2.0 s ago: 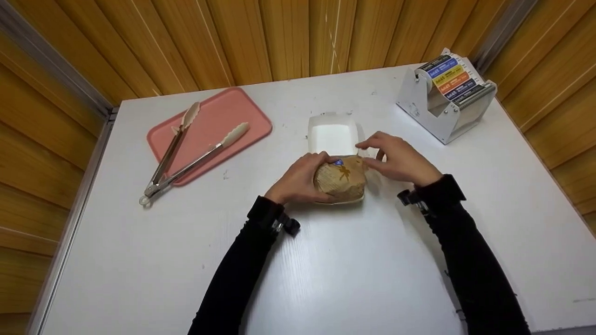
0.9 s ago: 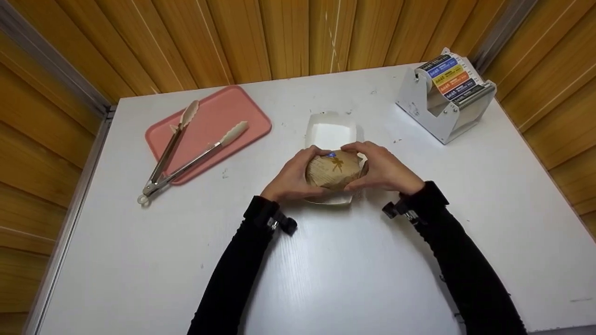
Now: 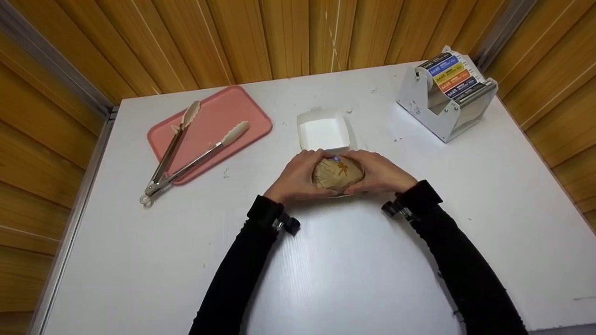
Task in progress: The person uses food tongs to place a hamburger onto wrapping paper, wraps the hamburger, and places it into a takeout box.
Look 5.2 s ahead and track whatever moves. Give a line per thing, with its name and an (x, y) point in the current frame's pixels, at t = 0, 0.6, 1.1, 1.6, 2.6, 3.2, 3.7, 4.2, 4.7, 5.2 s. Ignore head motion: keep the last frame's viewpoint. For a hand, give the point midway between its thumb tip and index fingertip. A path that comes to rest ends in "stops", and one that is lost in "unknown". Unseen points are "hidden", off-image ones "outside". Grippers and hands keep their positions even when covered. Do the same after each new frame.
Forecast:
left hand: (341, 178) (324, 173) (322, 179) (324, 183) (323, 180) (325, 179) (325, 179) (328, 177) (328, 180) (324, 172)
right hand: (346, 177) (349, 172) (352, 175) (350, 175) (347, 165) (348, 168) stops

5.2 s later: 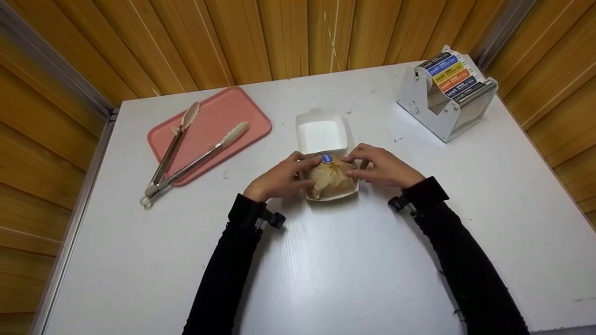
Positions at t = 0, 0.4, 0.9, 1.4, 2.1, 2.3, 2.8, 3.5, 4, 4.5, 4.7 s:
yellow and white takeout box: (325, 153) (325, 154) (324, 154) (325, 153) (328, 166) (329, 167) (327, 165) (327, 166) (323, 162) (323, 155) (324, 153)
left hand: (324, 173) (322, 167) (303, 145) (303, 143) (314, 154) (321, 158) (316, 159) (318, 177) (318, 170) (310, 165) (311, 163)
right hand: (348, 172) (351, 182) (350, 182) (349, 182) (352, 178) (352, 176) (351, 177) (352, 166) (350, 166) (348, 160) (350, 159)

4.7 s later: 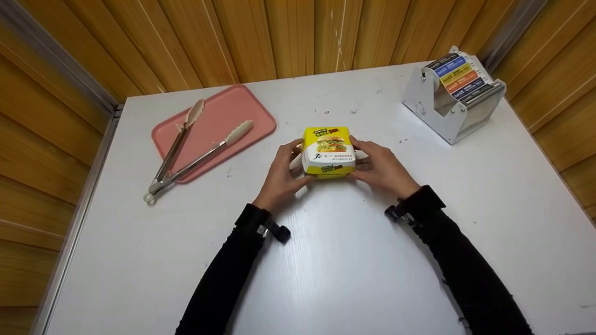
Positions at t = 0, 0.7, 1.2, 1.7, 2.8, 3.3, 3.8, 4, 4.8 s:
right hand: (354, 160) (352, 157) (350, 161) (348, 166) (351, 166) (352, 162) (351, 158) (349, 160) (342, 163)

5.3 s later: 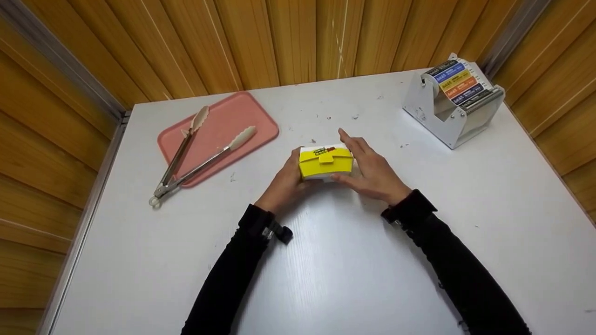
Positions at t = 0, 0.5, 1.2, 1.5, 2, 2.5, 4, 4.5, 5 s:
right hand: (340, 156) (331, 159) (333, 156) (334, 153) (335, 152) (336, 156) (343, 165) stops

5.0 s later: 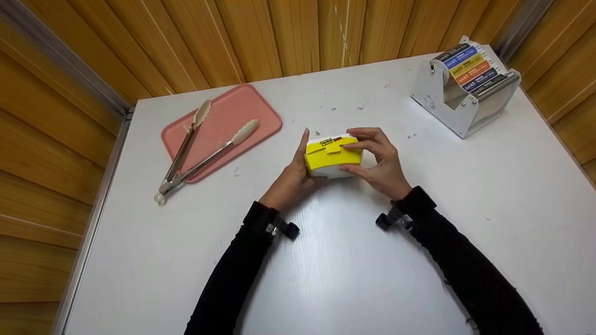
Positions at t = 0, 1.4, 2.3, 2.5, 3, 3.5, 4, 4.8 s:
right hand: (348, 159) (337, 143) (337, 147) (334, 159) (333, 162) (338, 152) (345, 162) (345, 162)

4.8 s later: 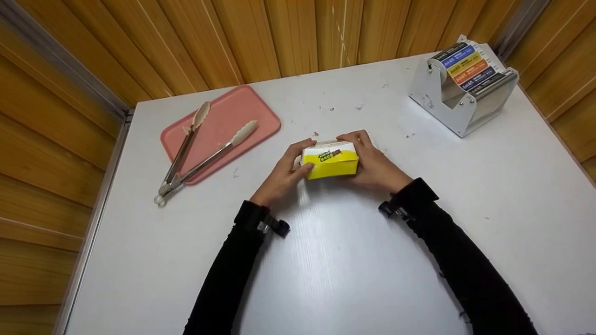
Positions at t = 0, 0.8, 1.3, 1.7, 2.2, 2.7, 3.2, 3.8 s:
left hand: (319, 156) (323, 176) (318, 180) (320, 175) (322, 175) (322, 174) (322, 169) unknown

